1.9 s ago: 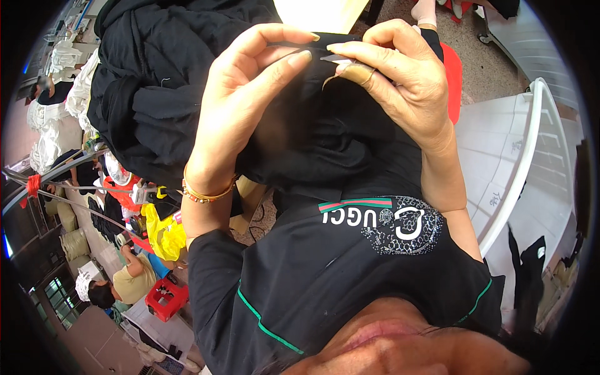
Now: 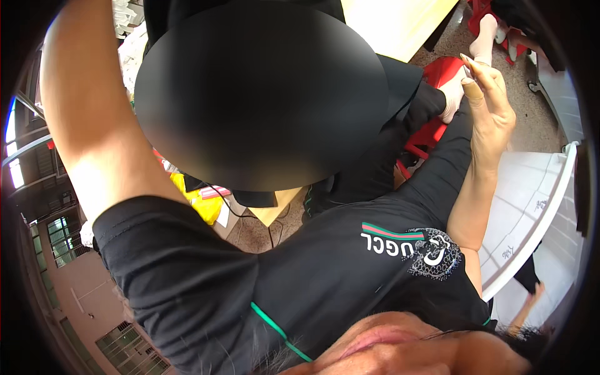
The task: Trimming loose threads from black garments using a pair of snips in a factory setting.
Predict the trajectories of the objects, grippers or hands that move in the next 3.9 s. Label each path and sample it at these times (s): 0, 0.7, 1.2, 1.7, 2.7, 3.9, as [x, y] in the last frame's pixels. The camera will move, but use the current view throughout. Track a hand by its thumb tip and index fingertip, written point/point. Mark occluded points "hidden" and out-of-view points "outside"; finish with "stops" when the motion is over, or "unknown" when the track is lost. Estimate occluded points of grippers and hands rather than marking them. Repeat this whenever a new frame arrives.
metal thread snips: [472, 73] [450, 79] [441, 69] [442, 68] [380, 53] [345, 13]
black garment: hidden [274, 27] [266, 29] [296, 35] [315, 77] [300, 46]
right hand: [464, 85]/[466, 63] [435, 83]/[437, 58] [429, 74]/[430, 50] [432, 76]/[433, 55] [372, 65]/[360, 37] [346, 25]/[341, 0]

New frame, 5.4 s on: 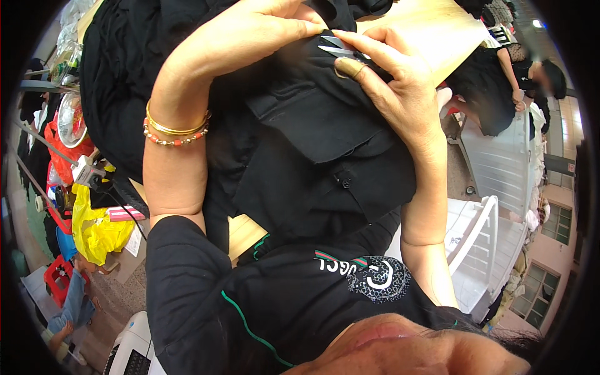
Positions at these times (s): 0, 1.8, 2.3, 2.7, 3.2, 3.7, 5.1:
metal thread snips: [349, 51] [440, 148] [435, 154] [375, 202] [397, 203] [473, 202] [416, 128]
black garment: [328, 187] [328, 187] [328, 187] [328, 187] [323, 140] [362, 118] [354, 122]
right hand: [342, 66]/[343, 37] [434, 152]/[439, 143] [426, 159]/[432, 145] [374, 194]/[382, 178] [381, 195]/[388, 183] [447, 196]/[452, 189] [407, 131]/[421, 109]

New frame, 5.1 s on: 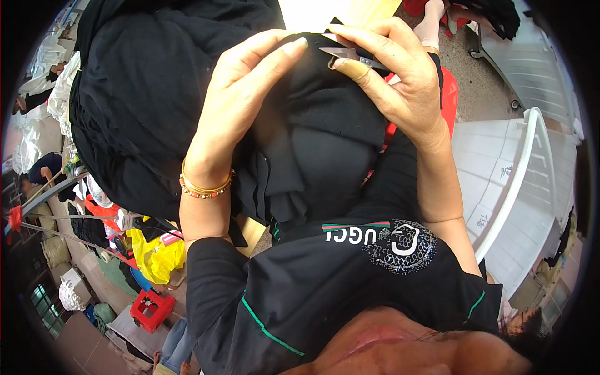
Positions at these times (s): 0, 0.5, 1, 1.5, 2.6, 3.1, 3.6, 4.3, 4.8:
metal thread snips: [354, 56] [349, 50] [342, 49] [393, 20] [279, 37] [422, 59] [434, 75] [392, 74] [392, 80]
black garment: [295, 84] [294, 84] [294, 85] [266, 78] [242, 95] [221, 53] [153, 19] hidden hidden
black garment: hidden hidden hidden hidden hidden hidden [199, 124] [199, 124] [163, 137]
left hand: [295, 50]/[310, 39] [295, 52]/[314, 40] [296, 50]/[314, 35] [237, 49]/[248, 35] [235, 53]/[252, 39] unknown
right hand: [346, 66]/[344, 31] [341, 66]/[334, 29] [338, 63]/[333, 35] [350, 27]/[361, 20] [283, 50]/[271, 27] [418, 64]/[417, 43] [427, 79]/[426, 62] [389, 83]/[384, 62] [390, 90]/[385, 69]

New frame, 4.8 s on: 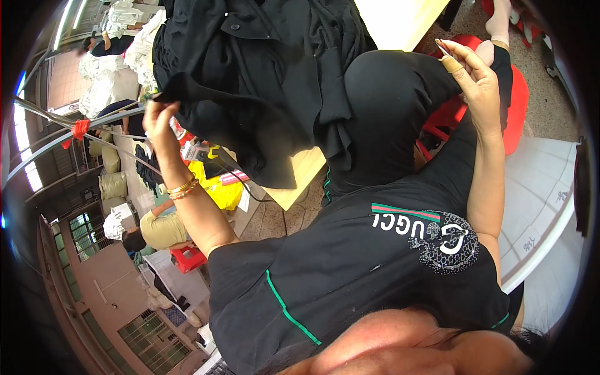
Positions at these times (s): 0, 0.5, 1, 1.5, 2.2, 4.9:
metal thread snips: [448, 53] [446, 55] [469, 62] [457, 40] [376, 2] [493, 67]
black garment: [239, 84] [260, 61] [312, 5] [299, 17] [325, 26] [243, 2]
left hand: [170, 106]/[167, 93] [277, 57]/[286, 35] outside outside outside outside
right hand: [446, 61]/[442, 42] [446, 63]/[441, 44] [466, 64]/[461, 45] [440, 38]/[441, 14] [376, 7]/outside [492, 73]/[492, 61]

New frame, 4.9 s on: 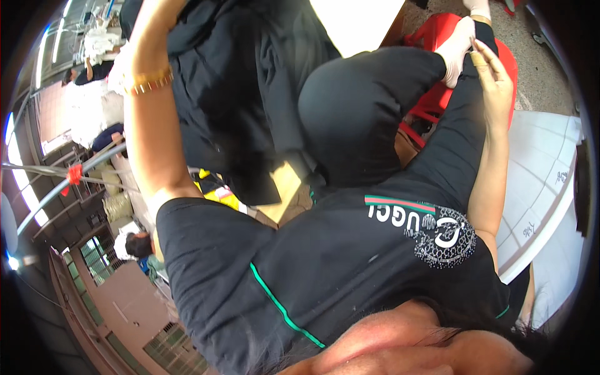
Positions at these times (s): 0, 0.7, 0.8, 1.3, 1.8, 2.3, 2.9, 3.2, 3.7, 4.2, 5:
metal thread snips: [478, 51] [386, 68] [297, 110] [492, 2] [441, 24] outside [312, 10] [297, 13] outside [268, 5] [263, 5]
black garment: [248, 89] [248, 89] [249, 105] [283, 52] [300, 25] [285, 44] [275, 39] [274, 43] [267, 27] [248, 41] [246, 40]
left hand: outside [258, 125]/[252, 100] [248, 119]/[247, 112] [154, 131]/[152, 124] [275, 44]/[274, 24] outside [269, 6]/outside [269, 7]/outside [237, 19]/[245, 8] [228, 17]/[239, 4] [233, 21]/[245, 8]
right hand: [477, 57]/[477, 43] [370, 81]/[358, 35] [309, 123]/[287, 86] outside [428, 7]/[421, 4] [338, 9]/outside [313, 20]/outside [301, 20]/outside outside [270, 19]/outside [272, 12]/outside

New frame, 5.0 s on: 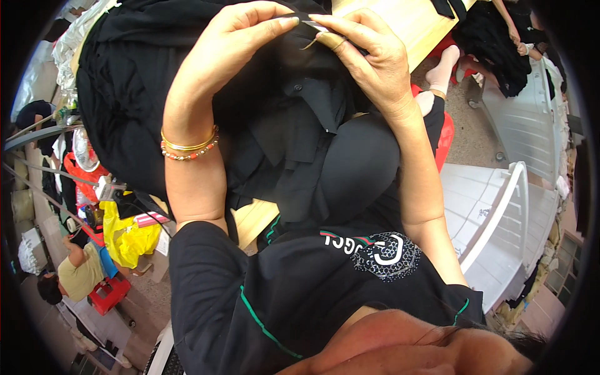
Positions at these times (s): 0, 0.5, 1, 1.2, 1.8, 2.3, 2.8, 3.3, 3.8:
metal thread snips: [324, 29] [425, 78] [422, 97] [418, 95] [429, 95] [424, 72] [411, 78] [391, 70] [426, 70]
black garment: [272, 52] [265, 17] outside hidden hidden hidden hidden hidden hidden
black garment: [300, 112] [300, 112] [300, 112] [300, 112] [324, 88] [326, 99] [339, 98] [337, 96] [335, 63]
right hand: [326, 41]/[321, 17] [415, 80]/[420, 63] [410, 97]/[414, 82] [407, 93]/[410, 75] [389, 84]/[400, 80] [416, 76]/[410, 63] [398, 83]/[410, 56] [388, 79]/[394, 54] [401, 66]/[405, 58]

